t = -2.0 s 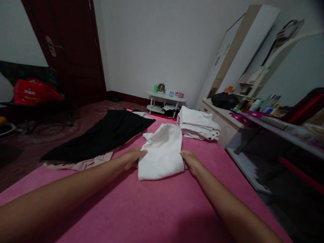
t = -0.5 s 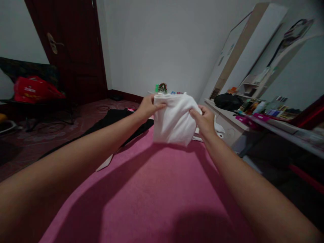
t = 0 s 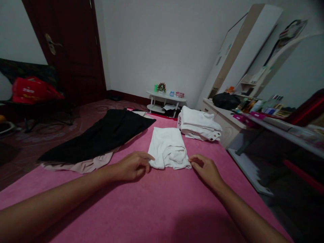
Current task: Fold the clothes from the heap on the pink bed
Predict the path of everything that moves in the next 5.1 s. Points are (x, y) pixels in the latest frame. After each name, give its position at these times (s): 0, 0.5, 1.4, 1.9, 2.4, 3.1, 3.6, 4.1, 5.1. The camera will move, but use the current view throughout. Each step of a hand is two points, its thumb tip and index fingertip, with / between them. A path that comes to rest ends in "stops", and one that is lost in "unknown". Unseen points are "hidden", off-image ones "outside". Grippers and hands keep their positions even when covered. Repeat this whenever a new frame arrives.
white T-shirt: (169, 148) (168, 148) (168, 147) (167, 147) (169, 148) (168, 148) (165, 163) (165, 167) (165, 168)
left hand: (146, 169)/(151, 172) (158, 152)/(159, 152) (162, 162)/(160, 155) (164, 152)/(167, 144) (162, 150)/(164, 148) (161, 149)/(157, 150) (153, 163)/(154, 161) (148, 156)/(146, 158) (157, 145)/(157, 138)
right hand: (192, 162)/(189, 160) (187, 153)/(182, 145) (187, 170)/(183, 171) (181, 152)/(180, 146) (182, 150)/(181, 152) (182, 157)/(183, 155) (184, 174)/(178, 167) (180, 149)/(182, 151) (170, 146)/(173, 139)

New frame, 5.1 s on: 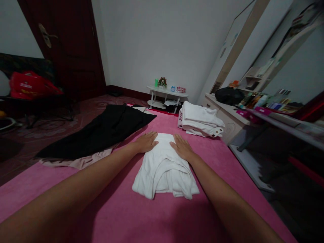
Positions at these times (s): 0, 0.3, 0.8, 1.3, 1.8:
white T-shirt: (165, 165) (165, 166) (165, 163) (170, 163) (175, 157)
left hand: (157, 142)/(158, 135) (161, 142)/(162, 138) (152, 153)/(149, 149) (160, 185)/(166, 171) (176, 211)/(194, 194)
right hand: (171, 142)/(174, 135) (173, 144)/(174, 135) (179, 151)/(184, 143) (174, 148)/(179, 145) (172, 158)/(167, 143)

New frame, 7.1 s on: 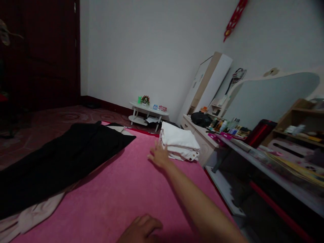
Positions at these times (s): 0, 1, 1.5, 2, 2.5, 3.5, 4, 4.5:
black long-sleeved top with pale lining: (63, 159) (63, 159) (80, 151) (142, 183) (147, 183) (143, 179) (159, 185) (172, 208)
right hand: (148, 155)/(150, 147) (149, 187)/(145, 184) (149, 188)/(144, 186) (192, 175)/(177, 171) (182, 170)/(179, 167) (157, 217)/(145, 225) (193, 180)/(188, 171) (171, 188)/(173, 172)

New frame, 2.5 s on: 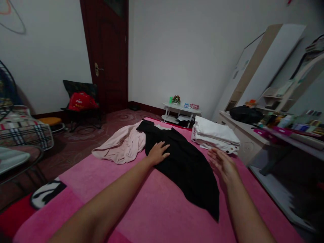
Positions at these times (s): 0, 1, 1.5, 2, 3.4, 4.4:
black long-sleeved top with pale lining: (183, 162) (181, 156) (194, 162) (206, 178) (186, 176) (209, 174)
left hand: (169, 155)/(169, 146) (175, 155)/(174, 150) (189, 181)/(184, 180) outside (186, 160)/(181, 156) (182, 157)/(177, 151)
right hand: (215, 151)/(213, 149) (194, 174)/(186, 176) (227, 160)/(222, 154) (205, 164)/(206, 154) (199, 162)/(198, 157) (243, 158)/(246, 158)

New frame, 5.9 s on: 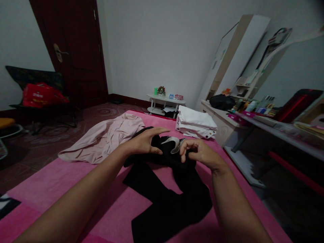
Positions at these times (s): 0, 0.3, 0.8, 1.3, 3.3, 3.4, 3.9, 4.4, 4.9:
black long-sleeved top with pale lining: (172, 162) (169, 151) (166, 146) (168, 160) (153, 152) (153, 152) (170, 137) (167, 130) (165, 141)
left hand: (161, 152)/(170, 132) (164, 136)/(164, 136) (154, 121)/(153, 122) (147, 116)/(152, 124) unknown
right hand: (189, 158)/(181, 155) (182, 145)/(178, 138) (179, 143)/(177, 141) (198, 134)/(202, 133) (169, 165)/(169, 141) (168, 166)/(168, 142) (203, 137)/(202, 127) (255, 103)/(259, 96) (181, 150)/(183, 157)

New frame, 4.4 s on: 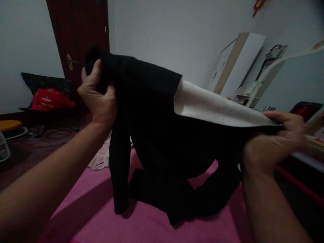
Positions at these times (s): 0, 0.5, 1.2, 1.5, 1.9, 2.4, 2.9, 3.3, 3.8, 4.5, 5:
black long-sleeved top with pale lining: (170, 138) (167, 148) (165, 147) (166, 148) (169, 144) (166, 143) (157, 165) (159, 168) (157, 169) (162, 183) (163, 184)
left hand: (115, 85)/(103, 59) (150, 152)/(158, 144) (156, 166)/(168, 152) (151, 166)/(159, 156) (146, 166)/(148, 165) (139, 154)/(143, 156) unknown
right hand: (254, 115)/(257, 109) (183, 158)/(185, 165) (174, 192)/(170, 186) unknown

